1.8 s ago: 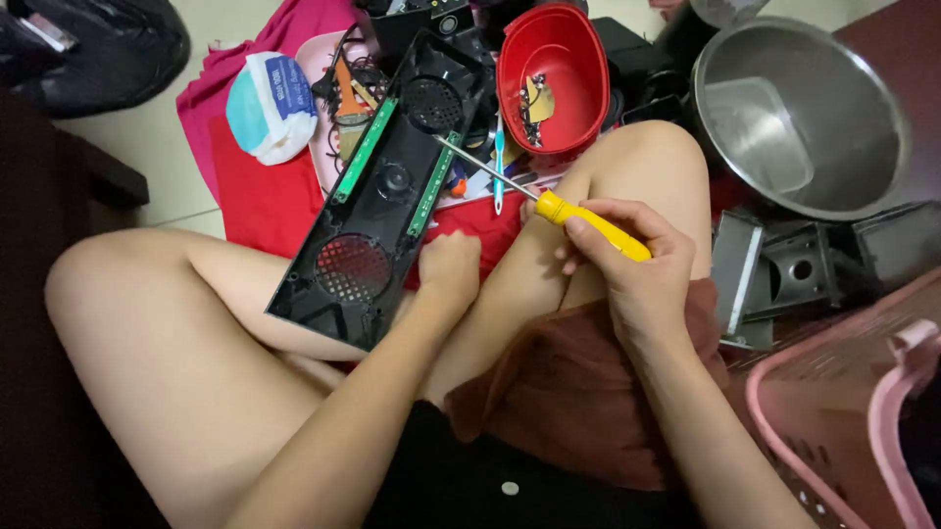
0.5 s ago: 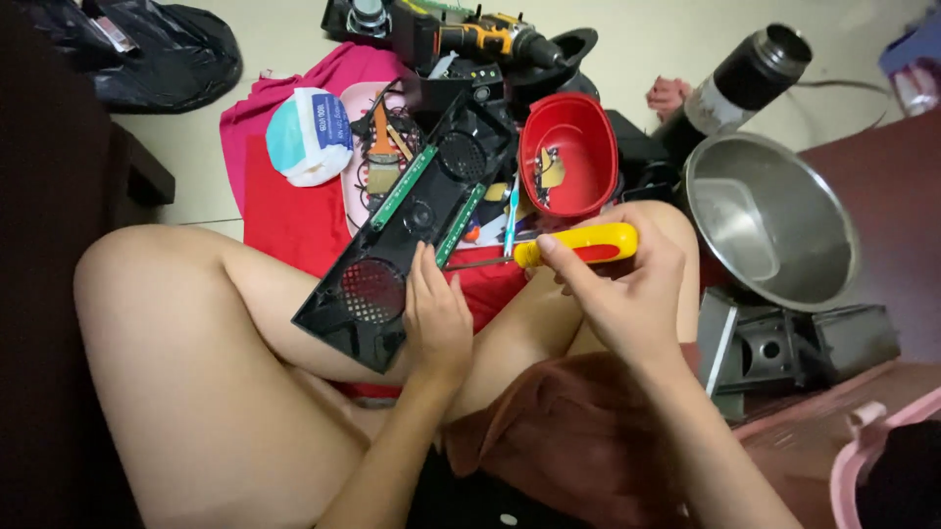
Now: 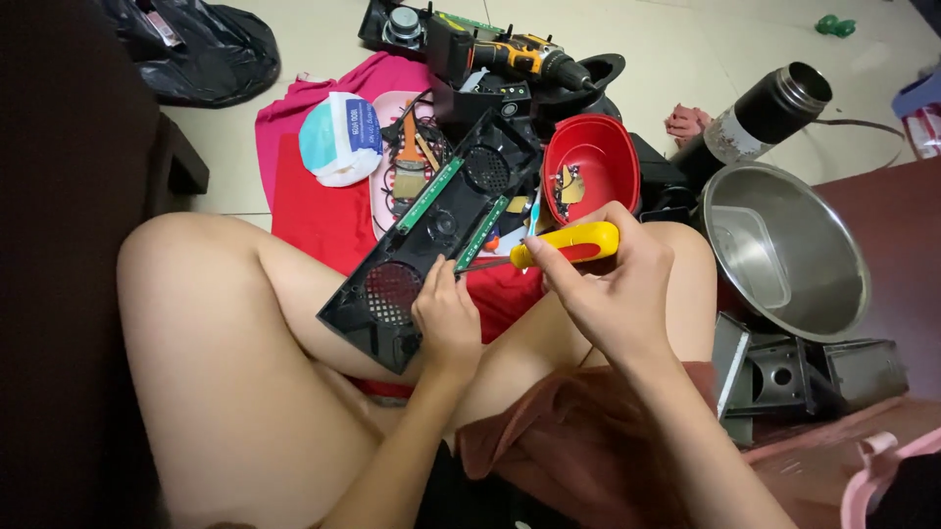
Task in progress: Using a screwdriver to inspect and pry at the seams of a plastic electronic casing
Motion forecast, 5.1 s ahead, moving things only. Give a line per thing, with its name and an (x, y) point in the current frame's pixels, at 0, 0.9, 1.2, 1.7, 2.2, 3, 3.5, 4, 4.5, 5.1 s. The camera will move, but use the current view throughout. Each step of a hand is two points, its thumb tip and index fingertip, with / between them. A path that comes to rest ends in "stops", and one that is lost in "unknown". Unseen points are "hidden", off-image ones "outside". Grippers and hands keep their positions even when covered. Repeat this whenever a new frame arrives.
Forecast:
yellow and red screwdriver: (529, 254) (534, 239) (543, 237) (530, 235) (532, 247) (532, 238) (525, 268) (533, 261) (562, 259) (543, 235)
left hand: (463, 276)/(455, 261) (462, 277)/(457, 264) (463, 278)/(458, 267) (468, 278)/(461, 269) (468, 278)/(462, 267) (464, 278)/(456, 265) (465, 284)/(453, 271) (538, 279)/(524, 240) (550, 273)/(542, 259) (519, 253)/(527, 230)
right hand: (535, 238)/(570, 232) (522, 248)/(546, 223) (522, 238)/(557, 242) (538, 252)/(531, 232) (539, 257)/(537, 239) (520, 260)/(533, 254) (550, 275)/(545, 282) (566, 274)/(543, 254) (532, 270)/(576, 248) (532, 258)/(533, 230)

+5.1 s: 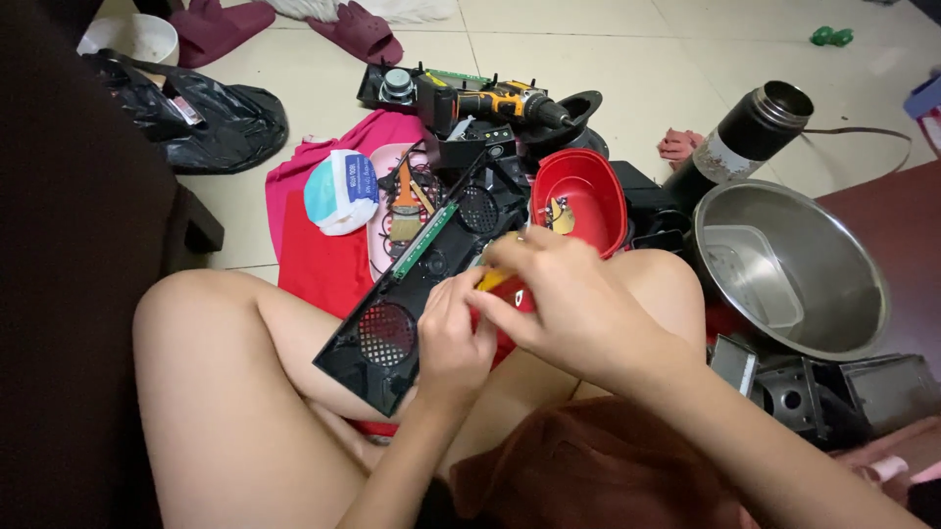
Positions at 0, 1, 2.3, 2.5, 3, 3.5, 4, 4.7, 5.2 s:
yellow and red screwdriver: (496, 278) (493, 279) (516, 280) (507, 286) (506, 294) (510, 291) (502, 283) (501, 281) (492, 281)
black plastic speaker casing with green circuit strips: (426, 273) (412, 274) (420, 275) (419, 277) (413, 275) (412, 276) (415, 278) (411, 278) (409, 282)
left hand: (486, 294)/(491, 271) (497, 298)/(495, 261) (507, 303)/(508, 269) (505, 304)/(503, 270) (508, 310)/(498, 274) (506, 311)/(504, 276) (499, 303)/(496, 270) (500, 301)/(498, 264) (492, 304)/(494, 263)
right hand: (484, 300)/(487, 273) (521, 286)/(498, 268) (515, 274)/(579, 295) (514, 274)/(569, 298) (519, 256)/(563, 280) (525, 259)/(545, 250) (538, 301)/(518, 269) (528, 293)/(512, 275) (529, 296)/(502, 265)

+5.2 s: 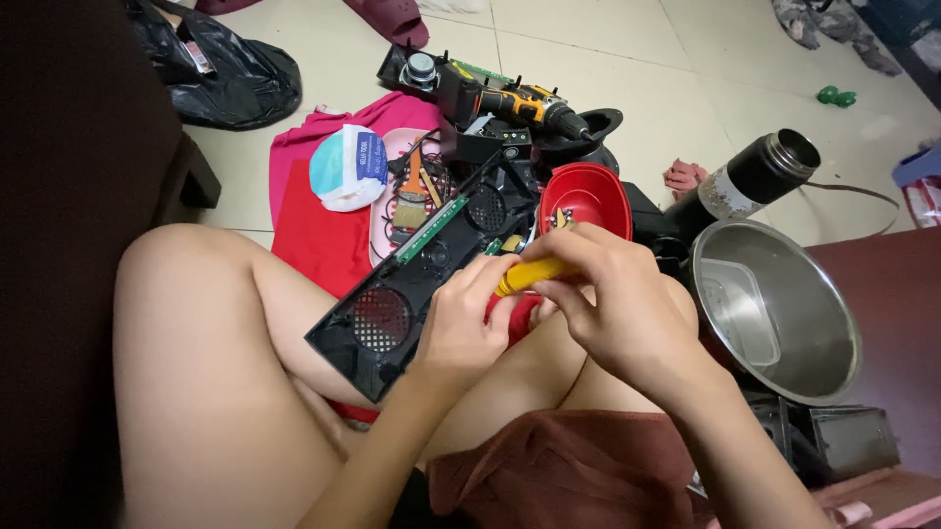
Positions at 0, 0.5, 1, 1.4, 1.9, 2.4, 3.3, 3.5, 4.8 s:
yellow and red screwdriver: (519, 276) (521, 289) (535, 294) (539, 309) (540, 314) (537, 312) (514, 297) (515, 297) (506, 301)
left hand: (509, 299)/(519, 259) (516, 318)/(514, 268) (442, 334)/(421, 310) (432, 337)/(419, 319) (427, 325)/(418, 308) (424, 317)/(422, 318) (428, 308)/(423, 315) (430, 306)/(422, 317) (426, 300)/(416, 312)
right hand: (554, 297)/(533, 262) (542, 287)/(552, 285) (547, 284)/(566, 265) (547, 297)/(555, 293) (536, 302)/(544, 297) (549, 303)/(553, 297) (506, 313)/(519, 287) (504, 315)/(517, 289) (499, 318)/(509, 294)

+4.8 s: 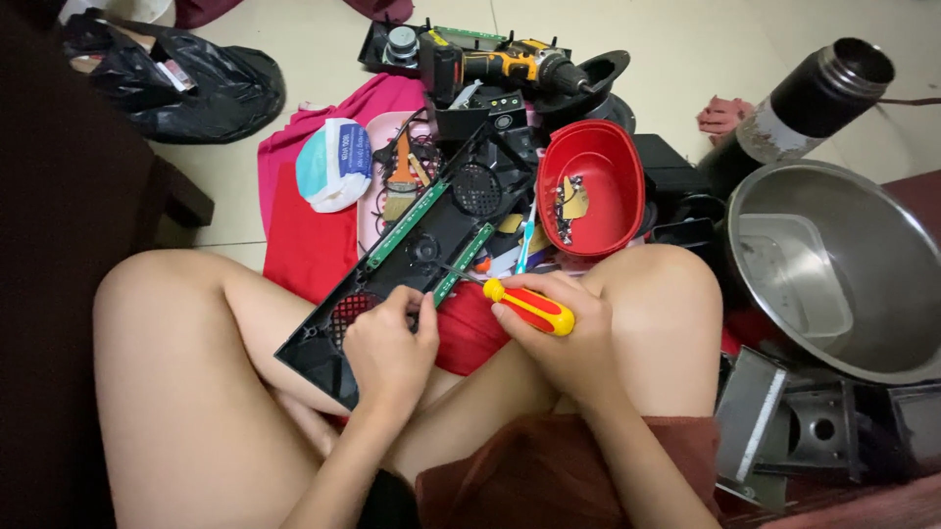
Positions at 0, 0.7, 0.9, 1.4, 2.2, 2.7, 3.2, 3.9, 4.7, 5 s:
yellow and red screwdriver: (504, 294) (511, 281) (509, 278) (526, 290) (504, 272) (416, 255) (506, 245) (641, 247) (607, 318) (586, 329)
black plastic speaker casing with green circuit strips: (418, 256) (433, 230) (433, 230) (433, 230) (402, 262) (410, 266) (412, 253) (436, 215) (412, 245) (393, 252)
left hand: (426, 300)/(419, 313) (430, 259)/(428, 267) (452, 237)/(450, 248) (577, 191)/(574, 185) (402, 314)/(331, 252) (377, 321)/(336, 280) (425, 295)/(368, 239) (456, 269)/(408, 199) (362, 268)/(424, 208) (343, 269)/(404, 213)
right hand: (498, 312)/(506, 286) (501, 296)/(519, 271) (502, 298)/(517, 270) (513, 310)/(526, 281) (487, 297)/(510, 265) (421, 240)/(445, 251) (505, 226)/(529, 237) (678, 229)/(685, 234) (616, 307)/(635, 310) (593, 322)/(616, 324)

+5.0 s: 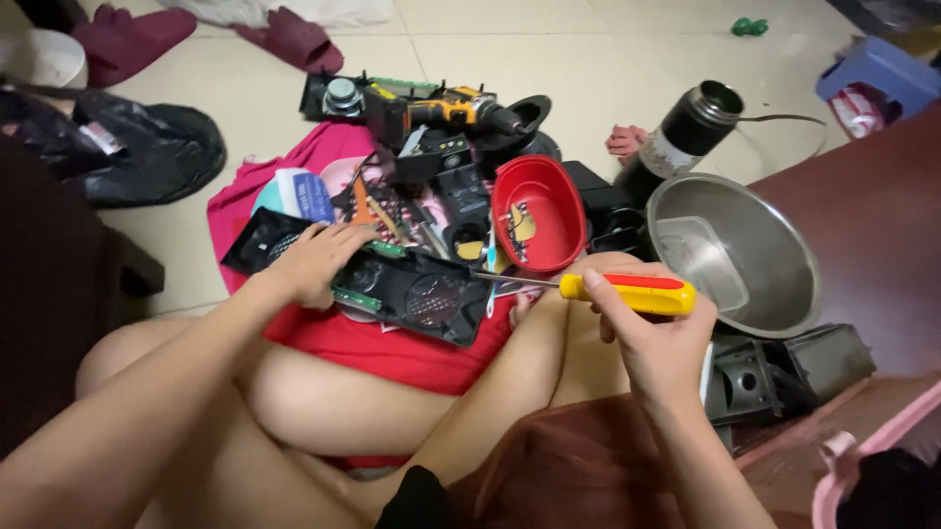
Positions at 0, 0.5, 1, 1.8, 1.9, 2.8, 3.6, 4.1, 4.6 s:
yellow and red screwdriver: (578, 287) (461, 338) (452, 346) (480, 321) (490, 313) (478, 301) (460, 318) (440, 320) (427, 321)
black plastic speaker casing with green circuit strips: (363, 276) (343, 295) (329, 292) (336, 295) (339, 292) (350, 291) (341, 291) stops
left hand: (321, 295)/(376, 234) (319, 323)/(354, 247) (311, 318)/(335, 248) (324, 321)/(325, 289) (323, 307)/(326, 297) (349, 321)/(346, 318) (398, 319)/(393, 310) stops
right hand: (583, 279)/(600, 278) (462, 334)/(481, 325) (450, 341)/(470, 328) (469, 322)/(483, 313) (480, 315)/(494, 306) (461, 306)/(475, 292) (440, 321)/(455, 304) (422, 321)/(438, 308) (409, 320)/(425, 308)

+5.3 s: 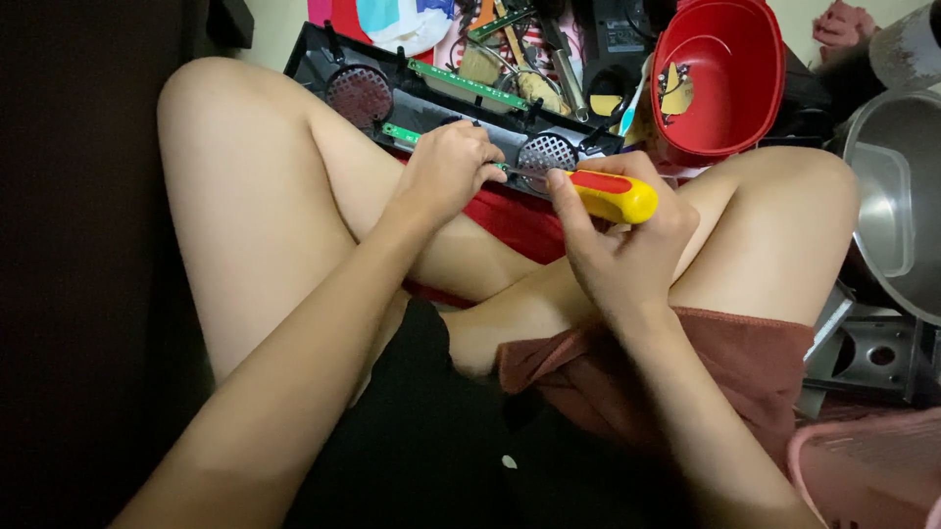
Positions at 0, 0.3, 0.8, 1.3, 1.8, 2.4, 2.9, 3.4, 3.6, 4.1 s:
yellow and red screwdriver: (579, 185) (575, 184) (572, 181) (557, 123) (550, 100) (550, 117) (548, 116) (543, 117) (541, 120) (534, 132)
left hand: (506, 178)/(496, 166) (506, 177)/(496, 166) (505, 178)/(495, 168) (502, 177)/(487, 176) (495, 171)/(491, 168) (496, 174)/(491, 164) (492, 171)/(489, 161) (490, 176)/(489, 164) stops
right hand: (557, 177)/(582, 168) (554, 174)/(578, 162) (549, 173)/(574, 160) (526, 121)/(563, 124) (510, 105)/(552, 124) (555, 144)/(550, 115) (542, 97)/(575, 107) (554, 141)/(548, 114) (553, 141)/(542, 116) (544, 147)/(534, 135)

